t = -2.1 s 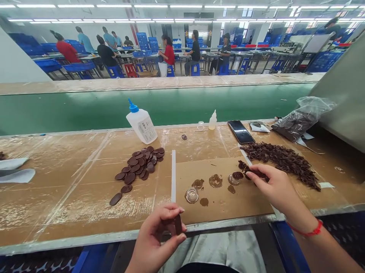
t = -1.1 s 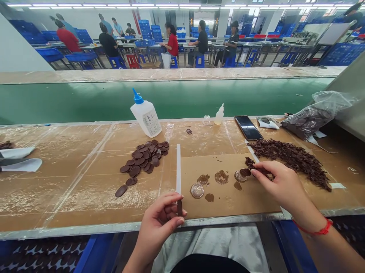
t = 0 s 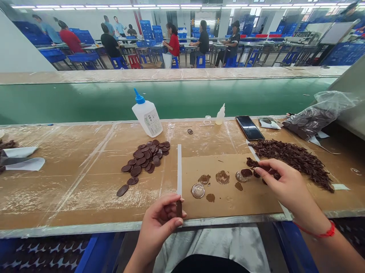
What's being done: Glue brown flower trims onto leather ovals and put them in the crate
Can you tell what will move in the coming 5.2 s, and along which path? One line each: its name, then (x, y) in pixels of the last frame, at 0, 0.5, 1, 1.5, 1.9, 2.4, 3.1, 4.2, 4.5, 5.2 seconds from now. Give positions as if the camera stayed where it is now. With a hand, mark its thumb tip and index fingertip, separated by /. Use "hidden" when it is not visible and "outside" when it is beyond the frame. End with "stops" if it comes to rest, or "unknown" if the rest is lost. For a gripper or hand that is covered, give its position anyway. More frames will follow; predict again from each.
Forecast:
brown leather oval: (179, 209) (179, 209) (191, 217) (205, 222) (206, 226) (208, 228) (209, 225) (210, 226) (208, 224) (206, 221)
brown flower trim: (261, 171) (255, 172) (237, 191) (219, 209) (216, 217) (218, 220) (218, 223) (218, 223) (218, 222) (215, 219)
left hand: (182, 217)/(177, 199) (182, 218)/(179, 201) (196, 235)/(190, 204) (213, 243)/(201, 211) (216, 250)/(202, 214) (222, 260)/(205, 218) (220, 252)/(204, 220) (222, 255)/(204, 223) (222, 250)/(203, 222) (219, 245)/(201, 219)
right hand: (258, 168)/(256, 167) (254, 170)/(253, 168) (239, 189)/(233, 189) (221, 213)/(211, 203) (219, 224)/(211, 219) (220, 228)/(213, 223) (218, 230)/(211, 227) (218, 230)/(210, 225) (218, 226)/(212, 225) (216, 223)/(211, 225)

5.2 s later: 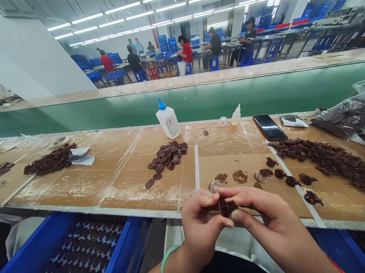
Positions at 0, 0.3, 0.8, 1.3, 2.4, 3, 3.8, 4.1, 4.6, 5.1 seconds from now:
brown leather oval: (223, 207) (224, 204) (222, 197) (221, 201) (223, 205) (224, 206) (224, 207) (224, 208) (223, 209) (223, 200)
brown flower trim: (232, 206) (230, 202) (228, 195) (229, 200) (230, 205) (231, 206) (231, 207) (232, 207) (231, 208) (231, 200)
left hand: (235, 227)/(218, 206) (234, 222)/(219, 200) (232, 214)/(218, 191) (231, 220)/(217, 198) (235, 225)/(218, 203) (236, 227)/(219, 206) (236, 227)/(219, 205) (236, 230)/(219, 207) (235, 230)/(219, 208) (233, 222)/(218, 195)
right hand: (232, 209)/(227, 211) (231, 206)/(226, 207) (229, 201)/(225, 199) (232, 203)/(229, 203) (232, 207)/(232, 209) (232, 208)/(235, 214) (233, 210)/(236, 216) (234, 209)/(235, 214) (234, 211)/(233, 216) (231, 204)/(227, 204)

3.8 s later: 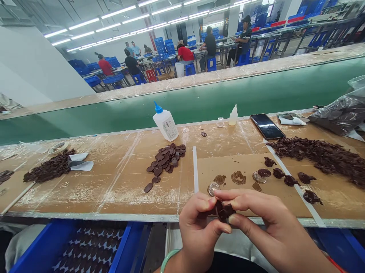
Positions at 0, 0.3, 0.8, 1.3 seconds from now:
left hand: (233, 232)/(216, 210) (232, 234)/(216, 211) (232, 235)/(216, 212) (229, 226)/(215, 199)
right hand: (230, 214)/(232, 221) (231, 213)/(232, 219) (231, 215)/(230, 220) (227, 208)/(224, 208)

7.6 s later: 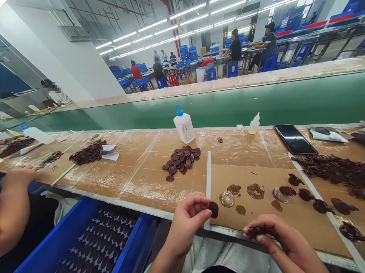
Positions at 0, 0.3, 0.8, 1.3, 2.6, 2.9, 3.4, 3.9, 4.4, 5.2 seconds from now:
brown leather oval: (213, 209) (231, 234) (237, 226) (243, 235) (214, 203) (213, 203) (213, 203) (213, 203) (212, 202) (211, 200)
brown flower trim: hidden (247, 244) (248, 230) (255, 229) (310, 190) (304, 189) (301, 189) stops
left hand: (214, 212)/(210, 203) (233, 239)/(224, 220) (237, 238)/(234, 225) (253, 253)/(249, 226) (213, 208)/(211, 198) (212, 207)/(210, 197) (210, 208)/(210, 197) (210, 206)/(209, 197) (212, 206)/(210, 197) (213, 205)/(209, 193)

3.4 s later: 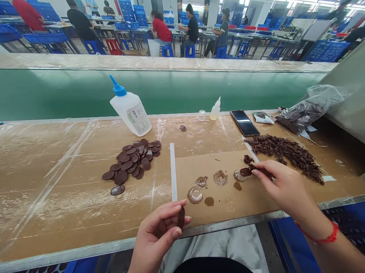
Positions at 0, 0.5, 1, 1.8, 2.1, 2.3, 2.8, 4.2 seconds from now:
brown leather oval: (181, 218) (181, 218) (180, 218) (178, 216) (178, 216) (178, 219) (201, 243) (205, 242)
brown flower trim: (255, 171) (254, 171) (256, 172) (254, 171) (253, 172) (260, 169) (220, 215) (218, 234)
left hand: (178, 226)/(177, 210) (178, 225)/(176, 210) (180, 225)/(177, 210) (182, 225)/(176, 206) (180, 225)/(174, 207) (179, 231)/(174, 208) (207, 267)/(193, 230) (215, 269)/(201, 231)
right hand: (256, 171)/(253, 169) (256, 172)/(253, 172) (256, 170)/(255, 170) (254, 170)/(253, 170) (253, 170)/(253, 169) (261, 172)/(260, 170) (222, 215)/(208, 207) (219, 244)/(209, 237)

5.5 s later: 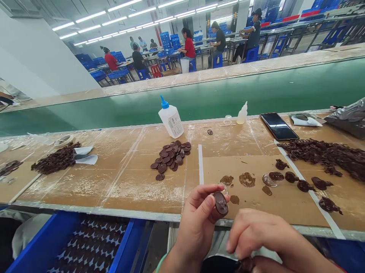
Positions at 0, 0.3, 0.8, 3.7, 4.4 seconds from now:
brown leather oval: (220, 203) (227, 203) (217, 196) (211, 139) (211, 139)
brown flower trim: (244, 265) (242, 259) (237, 259) hidden (315, 187)
brown leather oval: hidden hidden hidden (184, 143) (201, 190)
left hand: (216, 198)/(215, 191) (225, 214)/(221, 192) (216, 205)/(211, 184) (189, 142)/(185, 142) (200, 186)/(192, 193)
right hand: (243, 260)/(236, 267) (244, 262)/(234, 263) (245, 270)/(238, 262) unknown

